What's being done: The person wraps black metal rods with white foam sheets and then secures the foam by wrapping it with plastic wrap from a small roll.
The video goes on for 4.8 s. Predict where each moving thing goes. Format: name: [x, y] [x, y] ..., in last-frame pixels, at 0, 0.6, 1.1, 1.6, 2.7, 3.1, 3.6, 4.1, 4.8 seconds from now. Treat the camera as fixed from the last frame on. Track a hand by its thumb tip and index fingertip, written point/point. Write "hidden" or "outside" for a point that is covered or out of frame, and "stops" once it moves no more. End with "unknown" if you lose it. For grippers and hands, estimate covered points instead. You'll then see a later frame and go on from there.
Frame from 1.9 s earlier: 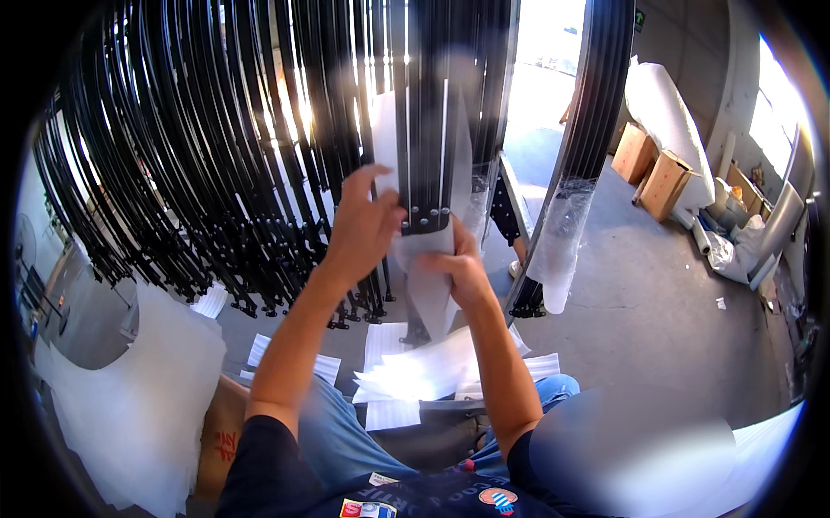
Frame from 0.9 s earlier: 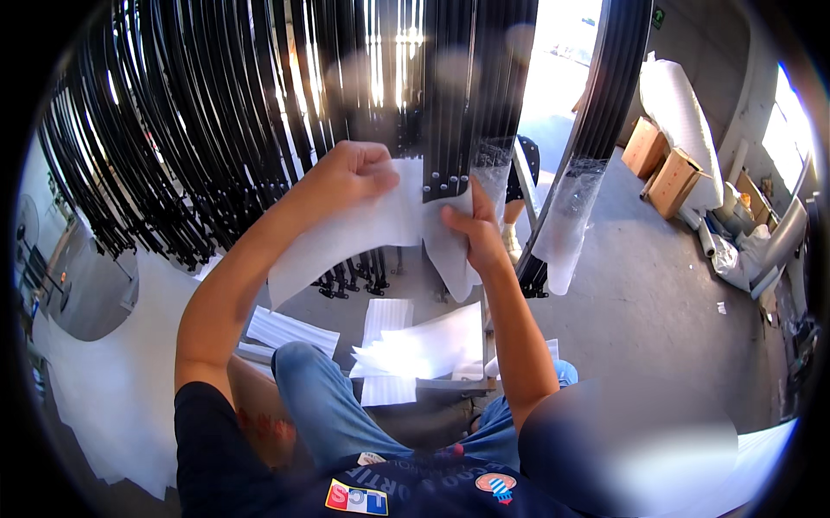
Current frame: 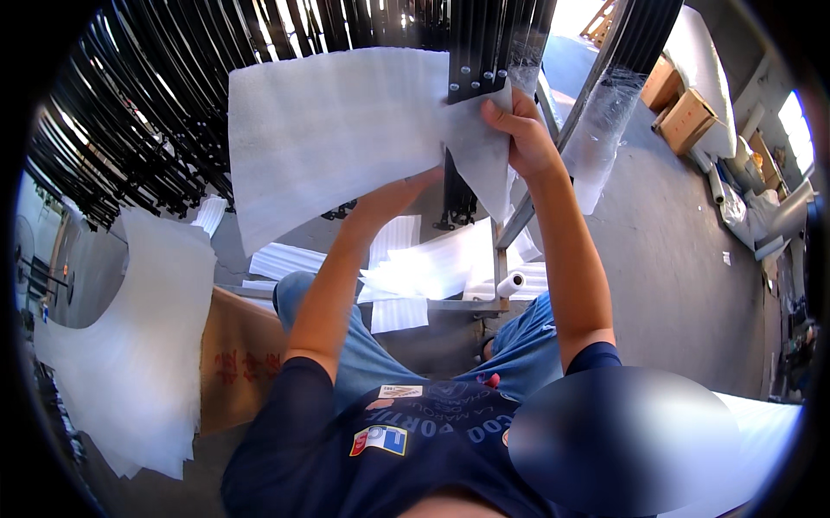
white foam sheet: [370, 136] [374, 142] [350, 128] [357, 127] [522, 111] [523, 125] [512, 118] [506, 118] [444, 114]
bundle of black metal rods: [480, 52] [498, 12] outside outside outside outside outside outside outside
left hand: [443, 170]/[428, 146] [449, 189]/[447, 173] [414, 193]/[410, 165] [407, 190]/[437, 168] [513, 182]/[498, 120] [487, 114]/[476, 71] [473, 95]/[452, 70] [453, 94]/[439, 71] [428, 78]/[407, 53]
right hand: [483, 105]/[466, 91] [500, 115]/[481, 101] [453, 105]/[435, 89] [441, 124]/[420, 109] [447, 130]/[441, 109] [452, 116]/[455, 98] [459, 127]/[464, 110] [574, 152]/[599, 130] [450, 131]/[423, 105]

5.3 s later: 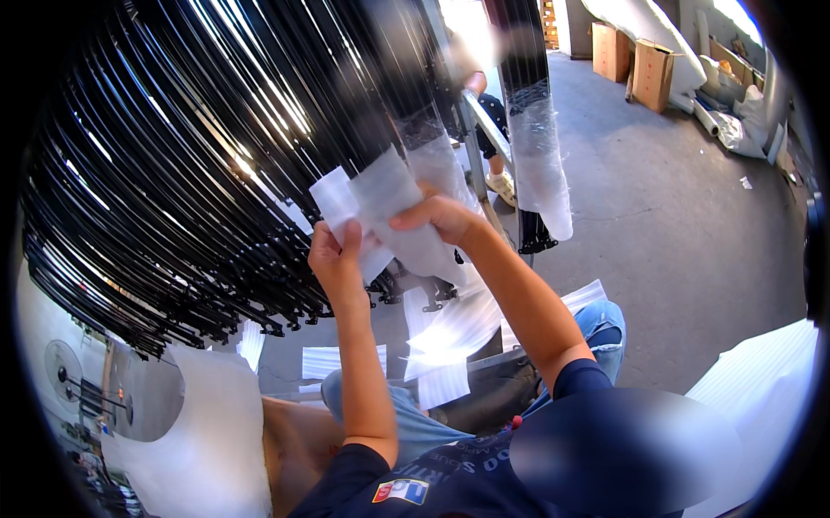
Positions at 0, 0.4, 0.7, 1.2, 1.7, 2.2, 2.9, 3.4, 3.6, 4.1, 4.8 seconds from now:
white foam sheet: [385, 207] [391, 207] [396, 215] [382, 218] [385, 241] [396, 219] [352, 222] [407, 245] [390, 240] [402, 240] [402, 274]
bundle of black metal rods: [344, 97] [339, 94] [349, 104] [327, 132] [403, 283] [352, 175] [313, 153] [352, 133] [347, 132] [356, 132] [340, 143]
small roll of plastic wrap: [540, 317] [540, 317] [540, 317] [540, 317] [540, 317] [539, 328] [396, 218] [398, 203] [409, 221] [407, 213] [375, 222]
left hand: [356, 219]/[352, 224] [384, 225]/[375, 240] [374, 204]/[365, 205] [373, 189]/[366, 175] [356, 189]/[341, 175] [384, 195]/[372, 182] [340, 205]/[325, 192] [368, 190]/[373, 189] [367, 197]/[372, 189] [375, 190]/[376, 181] [342, 186]/[358, 178]
right hand: [396, 224]/[374, 212] [385, 222]/[377, 209] [390, 212]/[383, 198] [436, 241]/[438, 221] [525, 322]/[518, 317] [541, 328]/[540, 312] [420, 188]/[421, 183] [411, 179]/[414, 155] [409, 172]/[406, 168] [408, 181]/[394, 176] [366, 214]/[381, 162]

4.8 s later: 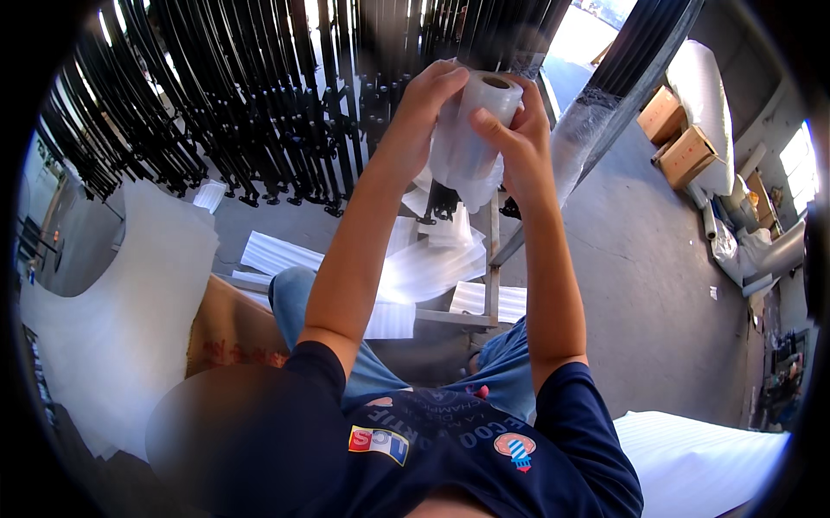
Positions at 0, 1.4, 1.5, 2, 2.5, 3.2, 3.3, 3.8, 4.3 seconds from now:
white foam sheet: [467, 192] [436, 153] [436, 155] [415, 154] [413, 157] [461, 187] [466, 181] [505, 191] [505, 191]
bundle of black metal rods: [486, 36] [484, 21] [486, 18] [464, 12] [473, 8] [495, 3] [509, 1] [525, 19] [525, 19]
small roll of plastic wrap: [477, 127] [481, 122] [480, 120] [459, 117] [454, 118] [471, 121] [494, 113] [524, 111] [540, 137]
left hand: [464, 74]/[469, 78] [460, 90]/[460, 74] [465, 93]/[463, 65] [434, 97]/[434, 67] [436, 80]/[430, 83] [463, 88]/[461, 78] [471, 82]/[468, 77] [470, 68]/[466, 75] [491, 78]/[488, 82]
right hand: [471, 114]/[495, 79] [512, 72]/[475, 81] [513, 71]/[475, 80] [495, 61]/[452, 77] [486, 61]/[454, 76] [489, 86]/[493, 74] [500, 84]/[516, 72] [510, 89]/[525, 82] [532, 104]/[527, 98]

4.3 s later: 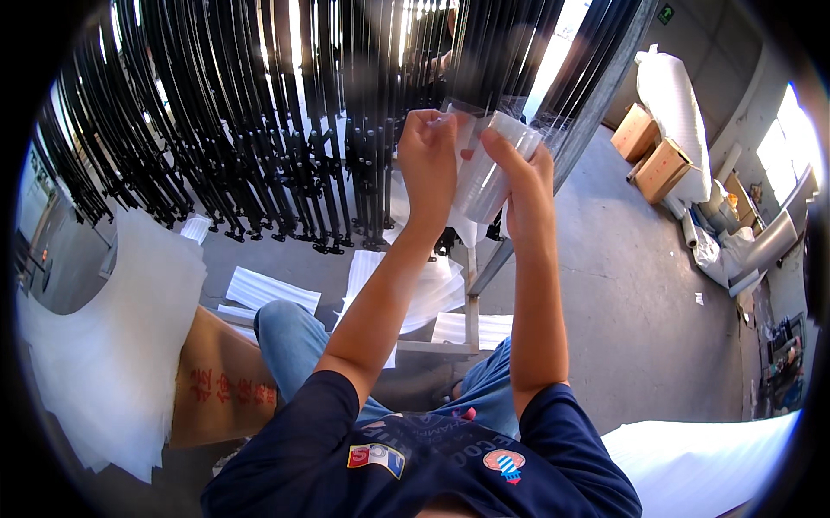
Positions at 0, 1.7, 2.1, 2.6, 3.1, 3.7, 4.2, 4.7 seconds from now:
white foam sheet: [467, 227] [424, 185] [398, 177] [414, 167] [428, 169] [440, 171] [441, 167] [436, 210]
bundle of black metal rods: [482, 62] [445, 64] [421, 46] [440, 32] [446, 37] [464, 42] [473, 7] [454, 100]
small roll of plastic wrap: [493, 168] [505, 126] [455, 81] [453, 79] [405, 66] [405, 91] [408, 98] [454, 151]
left hand: [452, 116]/[450, 120] [431, 88]/[436, 110] [402, 62]/[420, 83] [393, 78]/[421, 93] [417, 98]/[402, 102] [420, 92]/[421, 90] [423, 97]/[423, 95] [462, 176]/[438, 128]
right hand: [488, 138]/[486, 132] [495, 103]/[507, 105] [432, 76]/[436, 73] [428, 85]/[418, 62] [436, 83]/[422, 71] [491, 77]/[485, 53] [446, 90]/[456, 78] [451, 85]/[441, 73]

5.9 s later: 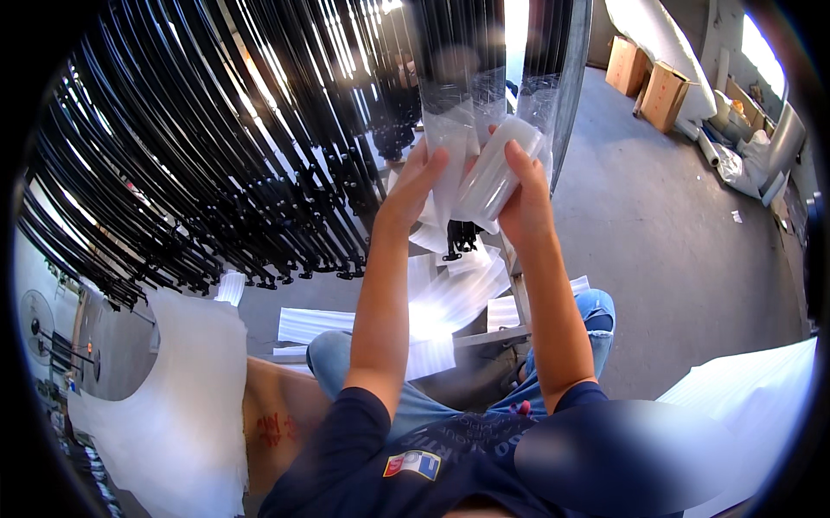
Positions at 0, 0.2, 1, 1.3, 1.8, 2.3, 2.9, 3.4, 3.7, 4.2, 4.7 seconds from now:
white foam sheet: [447, 162] [450, 167] [410, 183] [410, 183] [424, 174] [432, 167] [445, 145] [444, 169] [446, 170] [471, 163] [446, 172]
bundle of black metal rods: [442, 65] [444, 70] [392, 56] [392, 56] [413, 59] [413, 67] [434, 69] [426, 65] [427, 62] [449, 50] [425, 45]
small roll of plastic wrap: [497, 175] [504, 182] [354, 150] [329, 162] [362, 176] [391, 203] [468, 225] [497, 324] [488, 348] [475, 269] [467, 260]
left hand: [440, 148]/[459, 136] [444, 176]/[463, 161] [364, 170]/[349, 194] [334, 173]/[355, 152] [352, 174]/[363, 154] [420, 220]/[395, 185] [465, 247]/[462, 202] [503, 334]/[503, 303] [504, 378]/[501, 334] [506, 275]/[474, 235] [497, 273]/[466, 226]
right hand: [510, 145]/[491, 131] [519, 165]/[496, 144] [376, 162]/[362, 153] [366, 156]/[359, 144] [410, 173]/[412, 139] [409, 171]/[395, 151] [425, 168]/[415, 152] [417, 171]/[410, 151] [415, 167]/[407, 150] [491, 116]/[420, 158] [428, 158]/[425, 146]

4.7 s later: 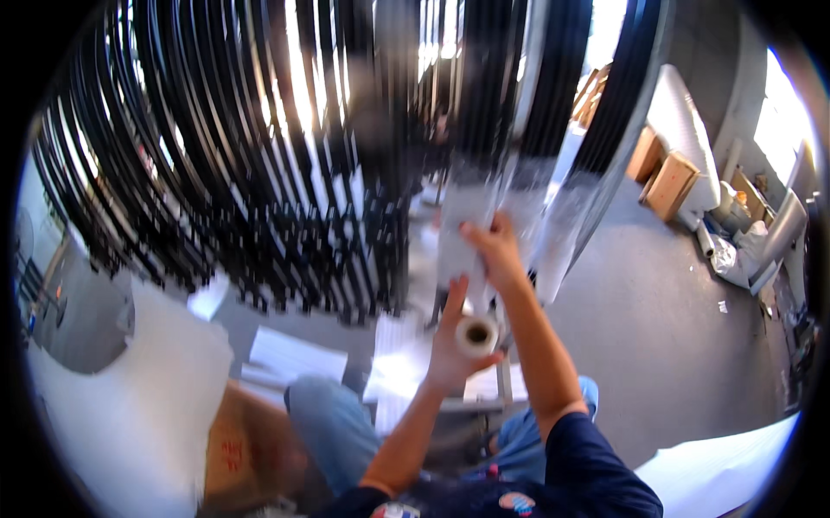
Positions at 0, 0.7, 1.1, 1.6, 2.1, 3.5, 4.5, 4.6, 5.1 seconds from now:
white foam sheet: [464, 240] [516, 234] [507, 248] stops
bundle of black metal rods: [482, 110] [542, 101] [533, 119] [461, 298] stops
small roll of plastic wrap: [476, 335] [494, 275] [463, 310] [423, 308] [385, 326] [379, 373] [427, 380] [450, 384] [450, 397]
left hand: [504, 353]/[480, 301] [521, 291]/[497, 240] [481, 312]/[471, 274] [448, 331]/[439, 293] [367, 301]/[418, 314] [391, 375]/[411, 364] [389, 341]/[397, 336] [387, 341]/[394, 336] [393, 333]/[402, 329]
right hand: [459, 228]/[456, 213] [519, 222]/[516, 218] [588, 318]/[596, 282] outside/[669, 498] [436, 454]/[443, 448] [401, 423]/[394, 419] [411, 387]/[428, 372] [435, 389]/[455, 379] [437, 402]/[451, 391]

